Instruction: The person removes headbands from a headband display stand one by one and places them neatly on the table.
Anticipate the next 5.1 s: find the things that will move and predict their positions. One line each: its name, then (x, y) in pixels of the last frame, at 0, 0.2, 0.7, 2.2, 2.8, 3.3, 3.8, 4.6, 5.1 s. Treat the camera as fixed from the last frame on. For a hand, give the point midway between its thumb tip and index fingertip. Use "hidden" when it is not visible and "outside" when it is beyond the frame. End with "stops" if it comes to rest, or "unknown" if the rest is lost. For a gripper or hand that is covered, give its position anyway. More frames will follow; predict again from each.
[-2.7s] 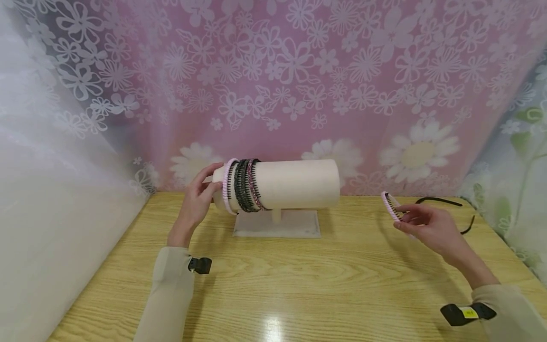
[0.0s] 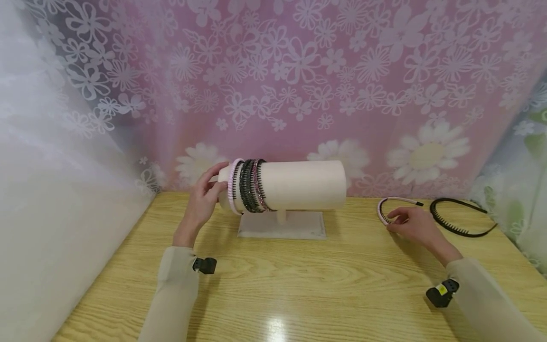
right hand: (392, 223) (393, 217) (391, 202) (357, 191) (336, 190) (319, 187) (300, 186) (273, 186) (268, 186)

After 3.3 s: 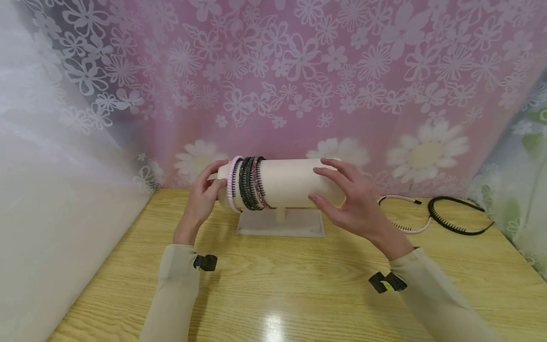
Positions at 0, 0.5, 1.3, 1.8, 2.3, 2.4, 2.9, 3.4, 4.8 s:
pink and black patterned headband: (257, 183) (257, 183) (257, 183) (257, 183) (257, 182) (257, 182) (260, 183) (270, 183) (279, 182)
right hand: (319, 185) (301, 184) (273, 183) (268, 183) (265, 184) (265, 184) (266, 182) (272, 177) (278, 173)

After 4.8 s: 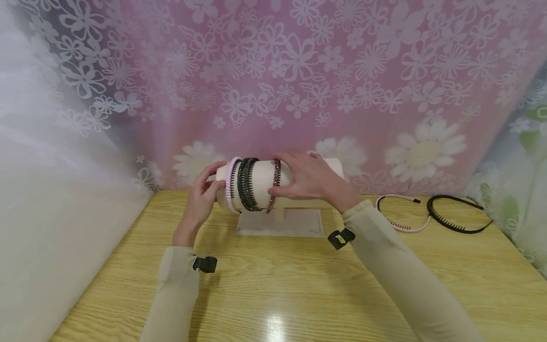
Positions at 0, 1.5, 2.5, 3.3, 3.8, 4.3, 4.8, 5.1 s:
pink and black patterned headband: (277, 182) (295, 182) (310, 181) (322, 181) (328, 181) (335, 181) (340, 181) (341, 180)
right hand: (276, 173) (294, 173) (308, 173) (322, 173) (327, 173) (333, 173) (338, 172) (340, 170)

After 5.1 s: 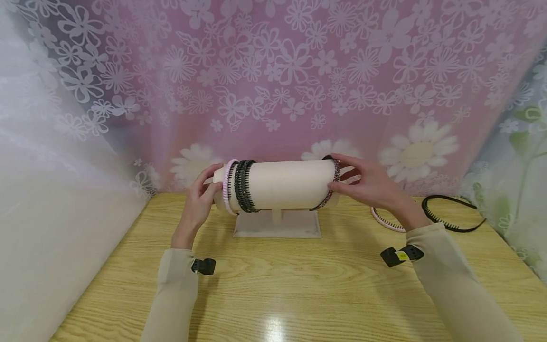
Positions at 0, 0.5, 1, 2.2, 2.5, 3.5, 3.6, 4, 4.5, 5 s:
pink and black patterned headband: (336, 181) (336, 182) (339, 181) (360, 183) (366, 184) (360, 198) (360, 198) (359, 203) (356, 213) (352, 221)
right hand: (335, 171) (338, 167) (343, 163) (361, 173) (367, 178) (372, 207) (372, 209) (374, 212) (372, 221) (369, 227)

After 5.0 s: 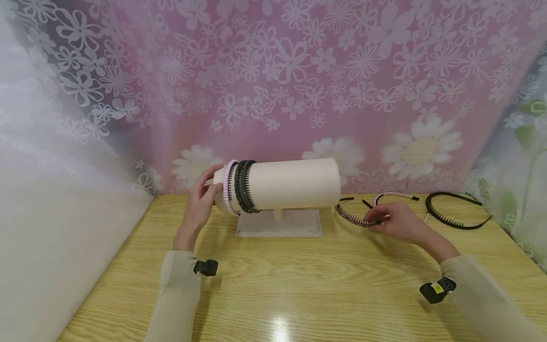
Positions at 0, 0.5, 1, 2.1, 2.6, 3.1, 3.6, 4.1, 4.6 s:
pink and black patterned headband: (353, 220) (348, 232) (342, 233) stops
right hand: (372, 226) (368, 230) (375, 215) (373, 200) (366, 195) (346, 189) (323, 181) (297, 178) (275, 176)

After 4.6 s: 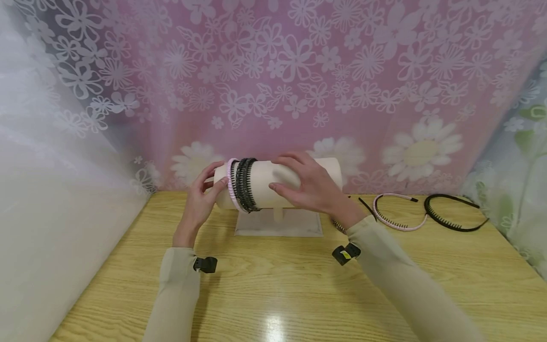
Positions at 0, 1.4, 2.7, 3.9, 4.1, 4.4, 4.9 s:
black toothed headband: (244, 185) (246, 183) (254, 183) (266, 184) (268, 184) (272, 183) (280, 183)
right hand: (278, 174) (251, 173) (256, 173) (265, 173) (268, 174) (272, 175) (280, 174)

